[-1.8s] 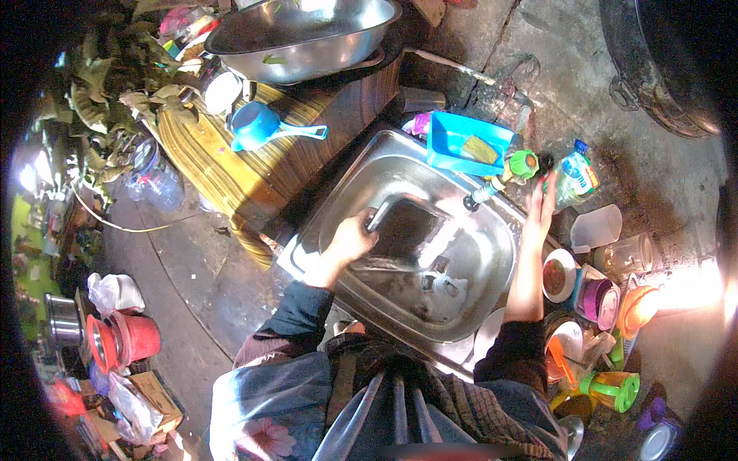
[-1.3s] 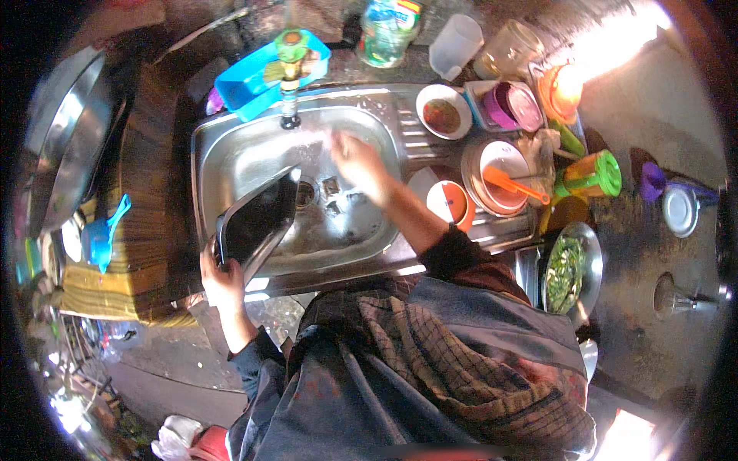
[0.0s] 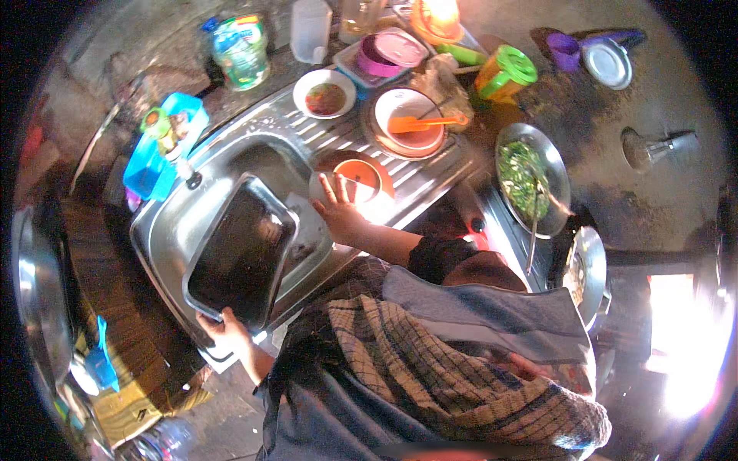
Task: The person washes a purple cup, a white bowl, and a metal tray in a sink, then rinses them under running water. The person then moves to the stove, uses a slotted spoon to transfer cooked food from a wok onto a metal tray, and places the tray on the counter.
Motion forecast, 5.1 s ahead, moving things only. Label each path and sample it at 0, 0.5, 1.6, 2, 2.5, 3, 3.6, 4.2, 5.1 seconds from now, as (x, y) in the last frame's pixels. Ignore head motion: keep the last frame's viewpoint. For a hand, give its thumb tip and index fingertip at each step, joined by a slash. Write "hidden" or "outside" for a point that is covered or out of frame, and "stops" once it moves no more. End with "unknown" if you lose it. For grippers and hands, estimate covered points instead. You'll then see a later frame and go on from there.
dark rectangular metal tray: (241, 254) (223, 257) (229, 266) (230, 325) outside outside hidden hidden hidden
orange and white plates: (359, 189) (405, 146) (411, 116) hidden hidden hidden hidden hidden hidden
left hand: (225, 311)/(198, 305) (207, 320)/(179, 315) (239, 309)/(214, 304) (251, 404)/(232, 408) outside outside outside outside outside
right hand: (330, 221)/(313, 199) (446, 148)/(445, 126) (388, 125)/(389, 102) (245, 234)/(221, 220) outside unknown

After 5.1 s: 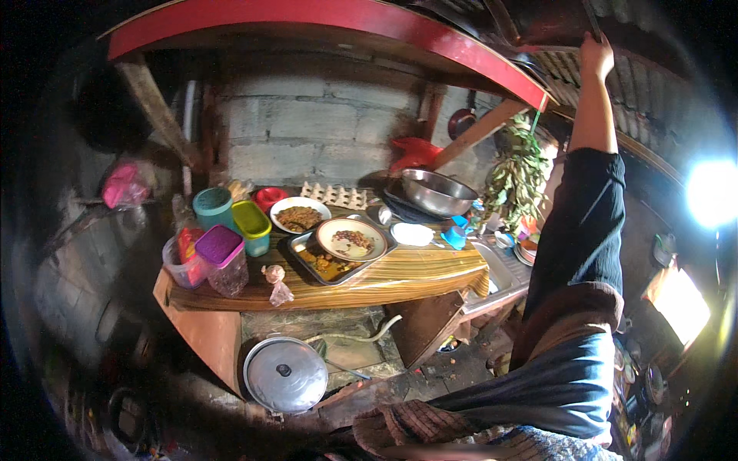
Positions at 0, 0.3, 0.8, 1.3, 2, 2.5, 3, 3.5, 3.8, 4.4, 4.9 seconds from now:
shiny rectangular steel tray: (551, 20) (597, 86) (540, 350) (533, 417) (566, 409) (566, 395) (586, 392) (601, 400) (604, 403) (609, 409) (607, 400)
bunch of kitchen knives: hidden hidden hidden hidden (620, 388) (620, 388) (620, 388) (620, 388) (619, 389) (634, 427) hidden
left hand: (250, 459)/(238, 453) (259, 425)/(250, 418) (335, 411)/(328, 402) (436, 383)/(432, 375) (500, 348)/(498, 345) (557, 367)/(552, 377) (585, 383)/(583, 374) (602, 377)/(597, 379) (609, 382)/(601, 383) (618, 395)/(607, 395) (605, 396)/(601, 394)
right hand: (585, 30)/(593, 27) (642, 116)/(644, 113) (598, 352)/(597, 347) (566, 421)/(567, 416) (580, 417)/(581, 418) (588, 410)/(585, 412) (603, 411)/(599, 411) (617, 410)/(624, 404) (616, 405)/(623, 392) (625, 436)/(631, 433) (630, 444)/(635, 447)

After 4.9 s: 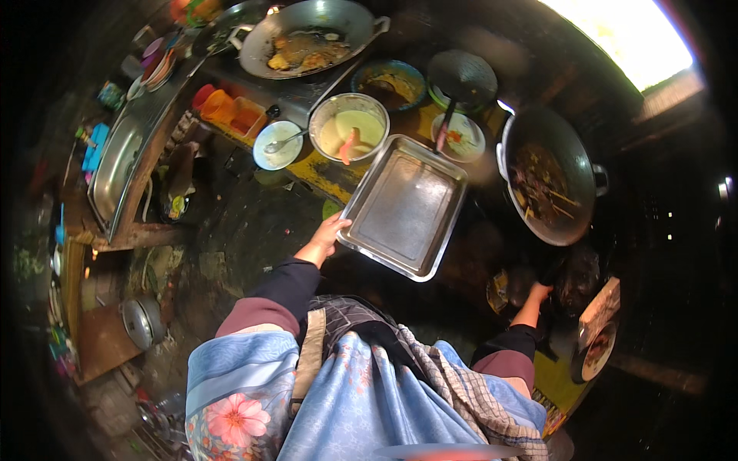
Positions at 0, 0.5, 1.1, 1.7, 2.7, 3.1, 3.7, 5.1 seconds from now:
round perforated skimmer with long handle: (458, 88) (458, 88) (459, 90) (436, 110) (71, 176) (89, 131) (149, 64) (209, 45)
long metal spatula: hidden hidden hidden hidden (211, 43) (189, 32) (356, 41) (314, 40)
golden fried food pieces: (307, 53) (307, 53) (307, 53) (307, 53) (307, 53) (307, 53) (307, 53) (302, 37)
left hand: (349, 223)/(352, 212) (348, 220)/(341, 208) (426, 128)/(427, 138) (382, 185)/(386, 193) (114, 249)/(116, 248) (124, 214)/(123, 208) (146, 171)/(150, 164) (199, 127)/(198, 128)
right hand: (537, 278)/(550, 285) (534, 268)/(540, 268) (528, 287)/(537, 288) (467, 296)/(469, 285) (212, 61)/(213, 63) (214, 68)/(215, 65) (379, 52)/(381, 62) (366, 50)/(366, 65)

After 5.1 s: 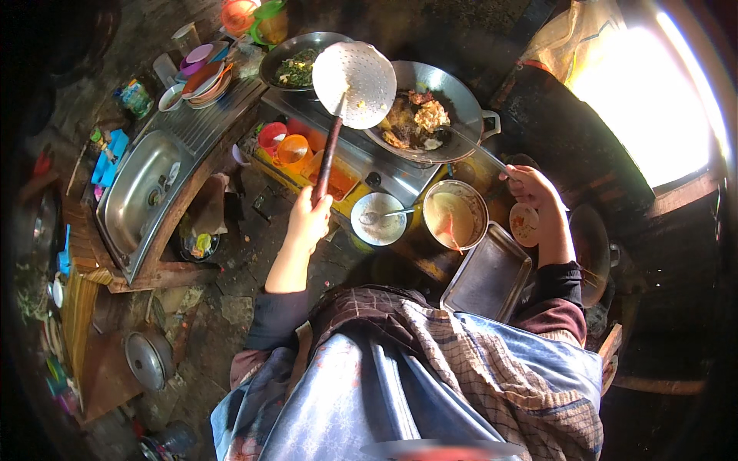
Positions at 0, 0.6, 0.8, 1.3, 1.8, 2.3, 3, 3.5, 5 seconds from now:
round perforated skimmer with long handle: (349, 95) (384, 110) (385, 95) (375, 83) (373, 96) (398, 114) (383, 70) (370, 76) (405, 109)
long metal spatula: (467, 138) (473, 112) (460, 139) (449, 163) (474, 146) (435, 108) (434, 146) (437, 152) (448, 112)
golden fried food pieces: (428, 114) (399, 109) (402, 92) (392, 80) (386, 97) (410, 113) (401, 69) (388, 74) (419, 111)
left hand: (331, 198)/(324, 197) (362, 165)/(358, 171) (361, 152)/(355, 157) (352, 142)/(348, 147) (363, 156)/(358, 160) (379, 167)/(374, 171) (360, 125)/(354, 131) (351, 133)/(343, 138) (383, 183)/(382, 183)
right hand: (509, 165)/(504, 177) (487, 150)/(495, 153) (480, 160)/(479, 169) (477, 171)/(472, 183) (514, 169)/(509, 180) (471, 157)/(477, 151) (452, 154)/(449, 164) (471, 165)/(465, 176) (490, 176)/(494, 170)

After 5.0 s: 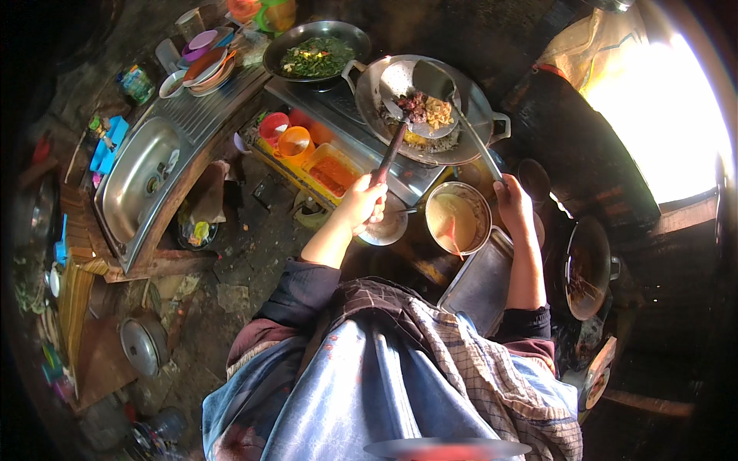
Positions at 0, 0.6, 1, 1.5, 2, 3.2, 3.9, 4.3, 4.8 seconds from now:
round perforated skimmer with long handle: (413, 108) (409, 107) (406, 105) (407, 105) (405, 106) hidden hidden (397, 58) (394, 63)
long metal spatula: (458, 113) (464, 110) (450, 135) (486, 123) (479, 109) (447, 158) (454, 153) (431, 133) (445, 135)
golden fried food pieces: (428, 109) (424, 110) (418, 105) (425, 107) (421, 103) hidden hidden (416, 56) (412, 62)
left hand: (385, 185)/(384, 185) (381, 188)/(382, 187) (384, 187)/(384, 187) (383, 186)/(386, 185) (376, 172)/(383, 174) unknown
right hand: (497, 184)/(502, 177) (510, 188)/(512, 179) (492, 213)/(494, 203) (505, 193)/(505, 192) (495, 181)/(498, 177) (475, 186)/(470, 193) (480, 158)/(474, 168) (457, 154)/(449, 162) (478, 170)/(474, 175)

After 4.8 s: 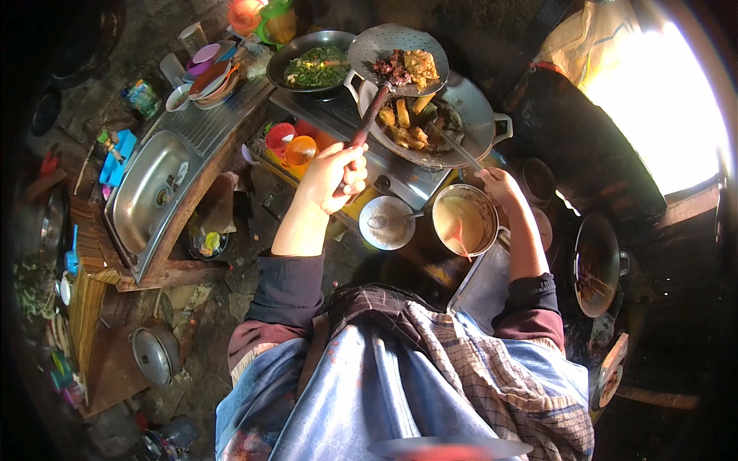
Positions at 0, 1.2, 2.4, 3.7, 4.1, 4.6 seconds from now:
round perforated skimmer with long handle: (392, 70) (386, 86) (381, 70) (415, 120) (421, 123) (428, 115)
long metal spatula: (447, 138) (435, 133) (479, 125) (459, 122) (484, 141) (482, 108)
golden fried food pieces: (409, 68) (398, 83) (419, 117) (436, 125) (442, 124) (427, 105)
left hand: (358, 149)/(363, 149) (361, 150)/(355, 157) (367, 143)/(357, 140) (408, 168)/(402, 170) (433, 171)/(429, 177) (425, 164)/(417, 167)
right hand: (482, 171)/(478, 176) (465, 170)/(470, 171) (495, 161)/(501, 164) (486, 168)/(492, 169) (500, 182)/(505, 188) (500, 165)/(504, 165)

